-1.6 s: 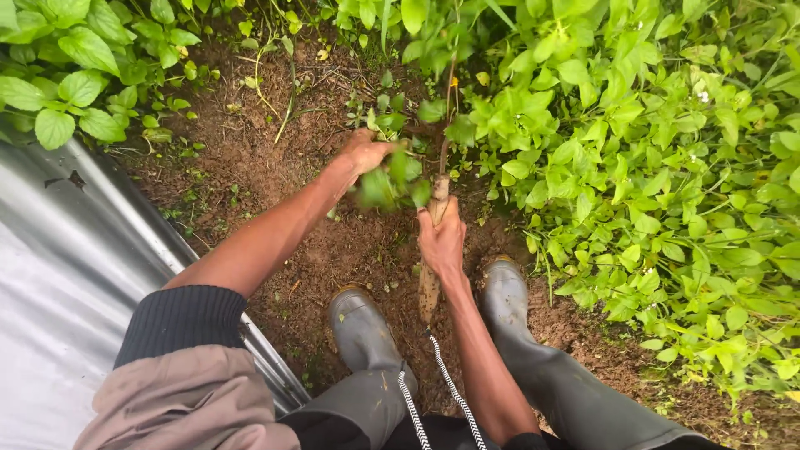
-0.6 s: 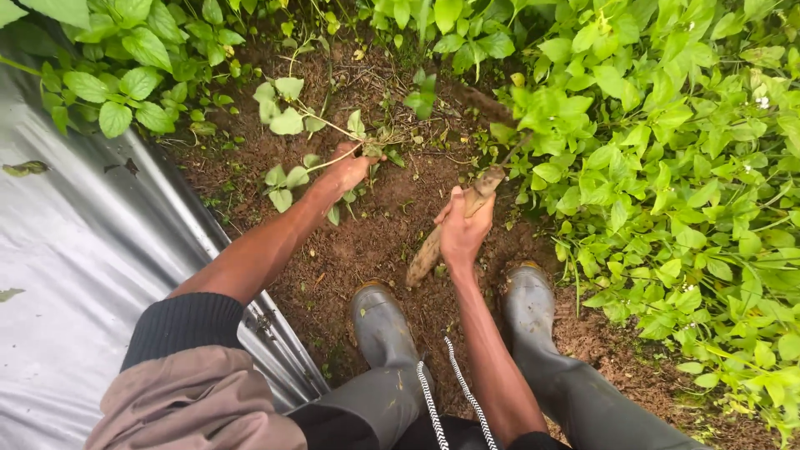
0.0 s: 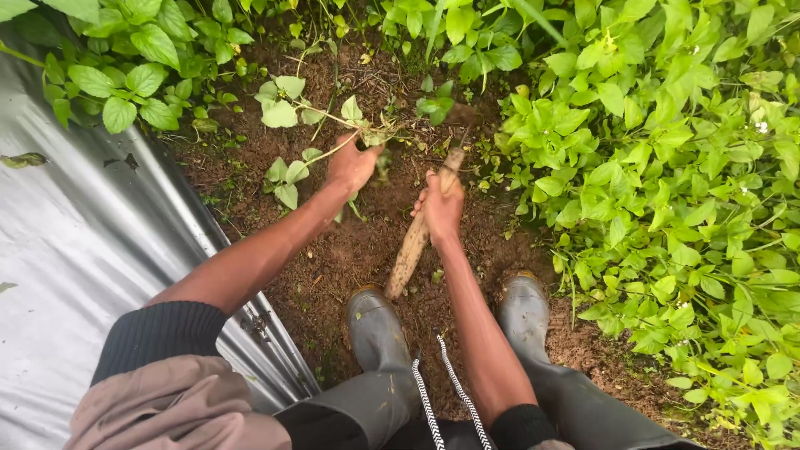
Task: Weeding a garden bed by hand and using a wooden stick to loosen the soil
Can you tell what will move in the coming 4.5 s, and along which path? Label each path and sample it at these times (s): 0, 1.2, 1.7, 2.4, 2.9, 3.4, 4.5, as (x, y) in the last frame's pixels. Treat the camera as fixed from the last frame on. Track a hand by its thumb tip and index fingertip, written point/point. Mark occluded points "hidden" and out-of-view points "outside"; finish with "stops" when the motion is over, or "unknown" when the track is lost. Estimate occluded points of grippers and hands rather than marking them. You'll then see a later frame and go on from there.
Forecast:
wooden-handled hand hoe: (440, 188) (478, 181) (458, 187) (450, 186) (452, 176) (450, 179) (427, 208)
bunch of leafy weeds: (328, 135) (311, 191) stops
left hand: (384, 151)/(370, 147) (400, 164)/(389, 165) (394, 170)/(389, 174) (395, 166)/(385, 176) (392, 162)/(385, 175) (391, 162)/(382, 169) (386, 156)/(378, 162)
right hand: (435, 175)/(432, 177) (471, 163)/(466, 171) (453, 172)/(444, 176) (444, 173)/(437, 179) (450, 163)/(437, 172) (443, 164)/(432, 176) (423, 188)/(415, 202)

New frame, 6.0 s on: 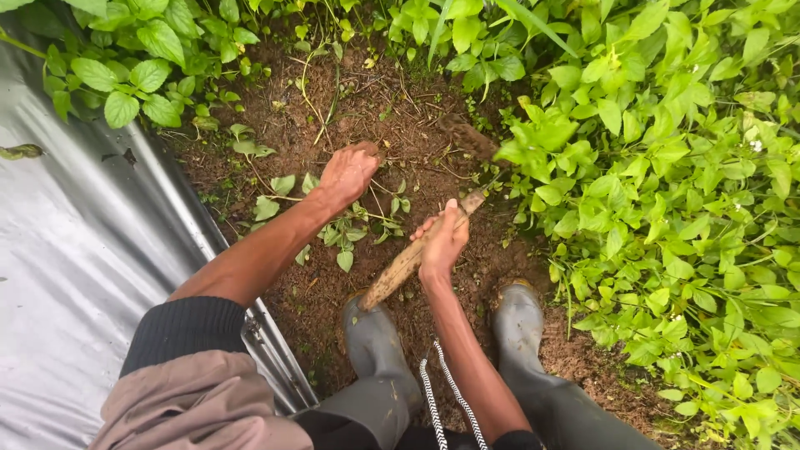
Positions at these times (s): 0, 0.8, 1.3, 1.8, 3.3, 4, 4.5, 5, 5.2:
wooden-handled hand hoe: (448, 222) (431, 204) (440, 190) (435, 190) (505, 198) (434, 206) (442, 161) (423, 224) (443, 219)
left hand: (373, 161)/(372, 171) (367, 172)/(368, 163) (370, 161)/(365, 162) (369, 179)/(362, 171) (435, 134)/(446, 119) (388, 148)/(386, 138) (377, 177)/(375, 149) (391, 144)/(391, 121) (392, 150)/(387, 140)
right hand: (452, 206)/(440, 212) (424, 185)/(424, 201) (432, 173)/(426, 189) (431, 175)/(426, 190) (504, 182)/(494, 196) (433, 192)/(424, 204) (441, 144)/(431, 157) (416, 214)/(412, 229) (437, 203)/(431, 218)

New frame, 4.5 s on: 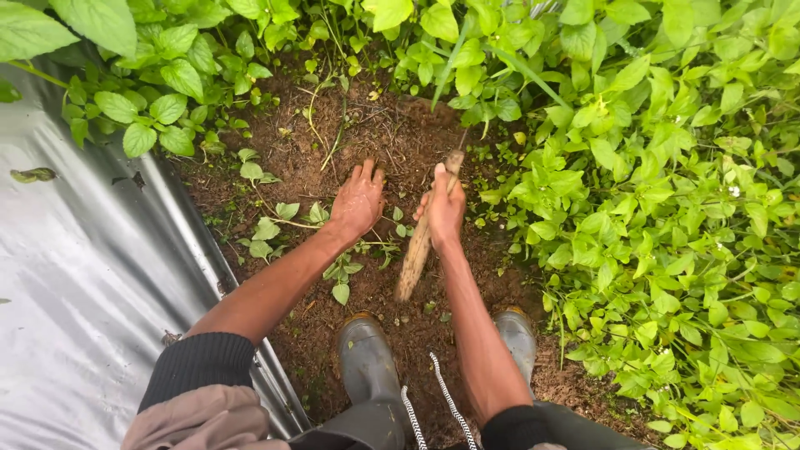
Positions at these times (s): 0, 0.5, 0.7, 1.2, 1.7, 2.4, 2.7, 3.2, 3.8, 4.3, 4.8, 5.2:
wooden-handled hand hoe: (440, 190) (420, 250) (440, 245) (435, 216) (433, 212) (416, 213) (440, 190) (409, 217) (415, 242) (424, 234) (427, 234) (404, 249)
left hand: (376, 202)/(375, 175) (391, 172)/(392, 150) (392, 177)/(387, 167) (373, 207)/(376, 192) (385, 196)/(381, 189) (370, 179)/(367, 165) (365, 176)/(360, 156) (359, 175)/(350, 148) (358, 162)/(355, 142) (375, 179)/(379, 170) (367, 183)/(374, 180) (357, 177)/(354, 170)
right hand: (440, 175)/(429, 186) (414, 239)/(409, 254) (434, 230)/(428, 243) (435, 196)/(426, 211) (435, 194)/(424, 209) (415, 194)/(408, 211) (439, 174)/(422, 191) (415, 192)/(405, 207) (413, 222)/(406, 236) (436, 218)/(425, 224) (430, 217)/(419, 227) (409, 233)/(399, 243)

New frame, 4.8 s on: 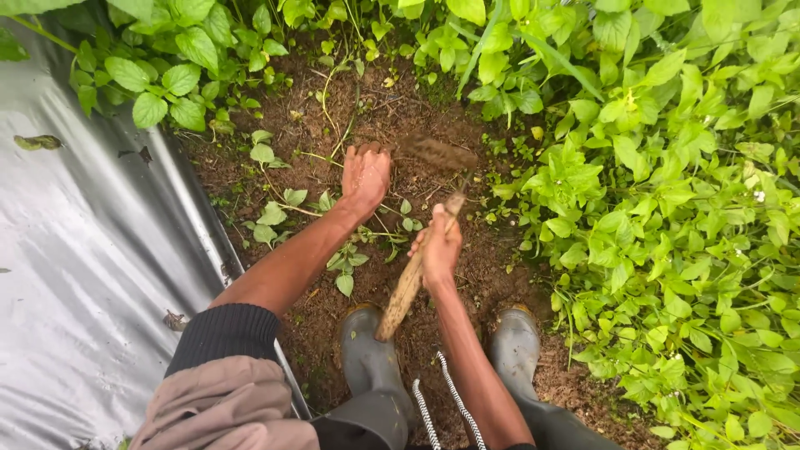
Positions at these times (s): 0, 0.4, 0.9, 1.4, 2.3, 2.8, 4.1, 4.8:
wooden-handled hand hoe: (438, 229) (414, 243) (414, 247) (430, 238) (454, 254) (406, 237) (421, 250) (450, 189)
bunch of leafy weeds: (312, 216) (312, 216) (312, 216) (312, 216) (312, 216) (312, 216) (332, 240) (336, 194)
left hand: (378, 174)/(385, 171) (368, 167)/(365, 159) (386, 167)/(383, 145) (402, 176)/(400, 154) (377, 205)/(383, 205) (358, 194)/(362, 173) (370, 253)/(355, 190) (370, 207)/(359, 178)
right hand: (442, 212)/(430, 221) (420, 226)/(409, 237) (415, 230)/(406, 245) (429, 222)/(420, 235) (460, 233)/(451, 245) (401, 216)/(395, 229) (409, 237)/(408, 251) (445, 172)/(436, 184)

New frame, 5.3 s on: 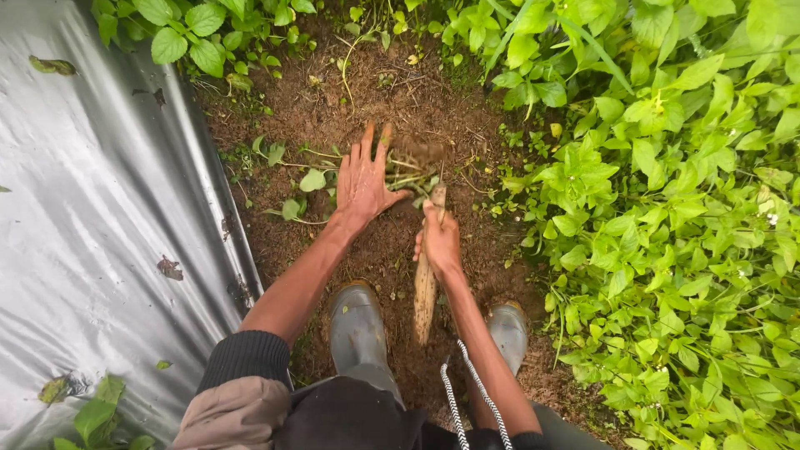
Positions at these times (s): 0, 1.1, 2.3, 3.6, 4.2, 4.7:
wooden-handled hand hoe: (432, 222) (457, 166) (415, 128) (435, 116) (435, 121) (428, 130)
bunch of leafy weeds: (356, 179) (329, 117) (297, 144) stops
left hand: (406, 196)/(385, 127) (345, 124)/(325, 111) (393, 47)/(394, 46) (386, 83)/(384, 86) (384, 84)/(383, 86) (376, 79)/(376, 83)
right hand: (428, 207)/(422, 223) (456, 145)/(448, 163) (421, 106)/(413, 121) (428, 97)/(426, 113) (427, 98)/(426, 105) (425, 111)/(422, 121)

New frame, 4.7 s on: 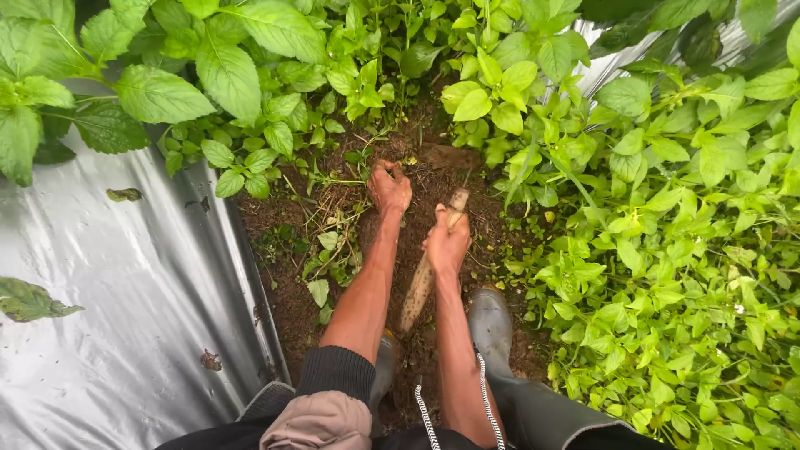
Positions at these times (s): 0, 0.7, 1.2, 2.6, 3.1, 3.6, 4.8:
wooden-handled hand hoe: (446, 221) (439, 222) (447, 223) (441, 205) (431, 214) (415, 212) (484, 197)
left hand: (396, 166)/(395, 168) (395, 168)/(395, 171) (392, 167)/(392, 171) (385, 184)/(393, 183) (337, 205)/(336, 212) (365, 183)/(364, 173) (429, 161)/(430, 164)
right hand: (444, 207)/(441, 212) (435, 212)/(434, 221) (440, 212)/(438, 215) (437, 190)/(434, 195) (426, 195)/(423, 205) (411, 195)/(407, 206) (471, 190)/(474, 189)

